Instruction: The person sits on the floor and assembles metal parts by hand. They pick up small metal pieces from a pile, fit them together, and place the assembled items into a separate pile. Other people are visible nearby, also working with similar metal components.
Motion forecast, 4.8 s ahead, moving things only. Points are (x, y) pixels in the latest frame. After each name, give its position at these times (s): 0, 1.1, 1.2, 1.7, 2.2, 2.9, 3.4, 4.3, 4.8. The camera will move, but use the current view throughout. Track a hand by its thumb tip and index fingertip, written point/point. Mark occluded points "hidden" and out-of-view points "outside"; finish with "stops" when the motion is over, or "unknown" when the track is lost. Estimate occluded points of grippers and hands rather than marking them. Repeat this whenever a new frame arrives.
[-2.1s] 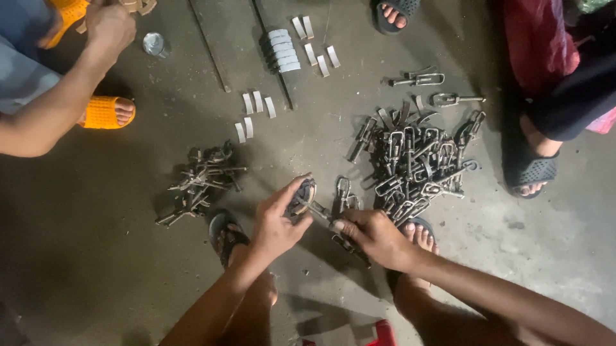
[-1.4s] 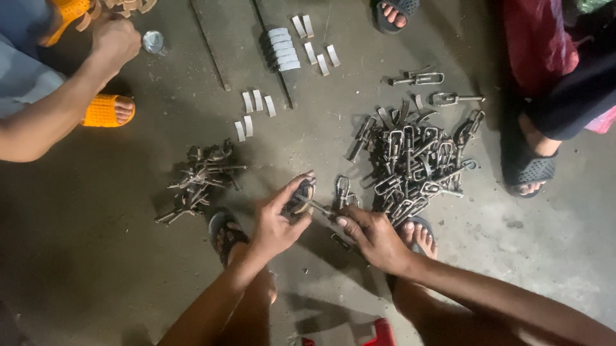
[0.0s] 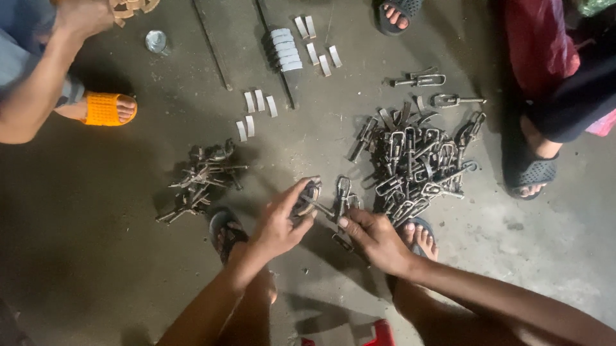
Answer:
curved metal shoe assembly: (306, 199) (318, 207) (318, 207) (316, 207) (314, 205) (306, 202) (306, 204) (303, 204) (311, 208)
left hand: (314, 216)/(311, 186) (320, 222)/(325, 183) (319, 223)/(325, 184) (319, 223)/(321, 185) (318, 224)/(319, 189) (314, 220)/(310, 188) (314, 222)/(308, 189) (311, 224)/(307, 192) (316, 220)/(315, 189)
right hand: (342, 221)/(346, 234) (325, 205)/(327, 204) (326, 207)/(327, 205) (327, 208)/(326, 206) (329, 206)/(327, 205) (348, 227)/(354, 234) (346, 218)/(351, 241) (346, 234)/(347, 229) (319, 216)/(316, 205)

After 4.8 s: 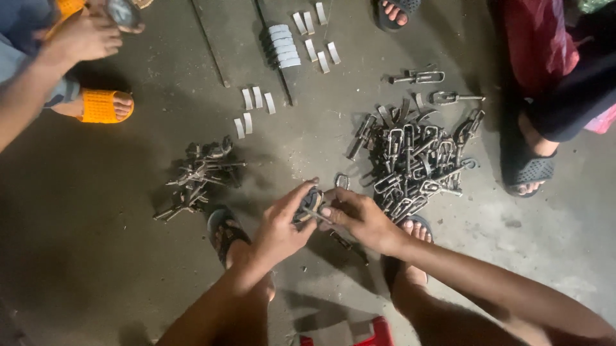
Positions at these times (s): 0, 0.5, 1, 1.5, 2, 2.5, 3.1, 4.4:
left hand: (314, 218)/(314, 186) (320, 228)/(321, 192) (309, 219)/(322, 189) (312, 216)/(325, 186) (323, 233)/(326, 187) (320, 230)/(322, 194) (310, 223)/(309, 191) (310, 221)/(311, 193)
right hand: (317, 214)/(315, 202) (319, 216)/(324, 207) (324, 214)/(327, 210) (325, 212)/(327, 208) (326, 213)/(329, 210) (320, 215)/(325, 211) (329, 235)/(341, 228) (338, 212)/(343, 239)

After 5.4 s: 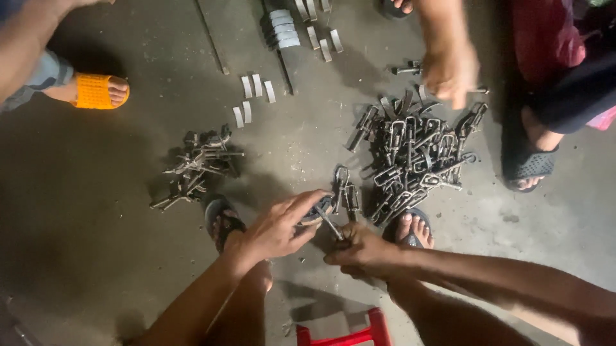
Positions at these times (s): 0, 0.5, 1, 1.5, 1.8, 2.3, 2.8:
curved metal shoe assembly: (315, 210) (303, 204) (300, 205) (303, 208) (302, 211) (299, 217) (304, 216)
slim metal hand tool: (339, 235) (329, 224) (328, 226) (314, 206) (306, 207) (338, 226) (331, 226)
left hand: (316, 224)/(328, 195) (307, 224)/(318, 181) (308, 224)/(315, 188) (318, 201)/(305, 195) (306, 202)/(304, 207) (303, 206)/(297, 204) (312, 207)/(308, 209)
right hand: (318, 259)/(337, 259) (330, 256)/(346, 248) (334, 255)/(348, 248) (316, 226)/(317, 212) (309, 226)/(311, 224) (337, 230)/(339, 223) (313, 174)/(312, 168)

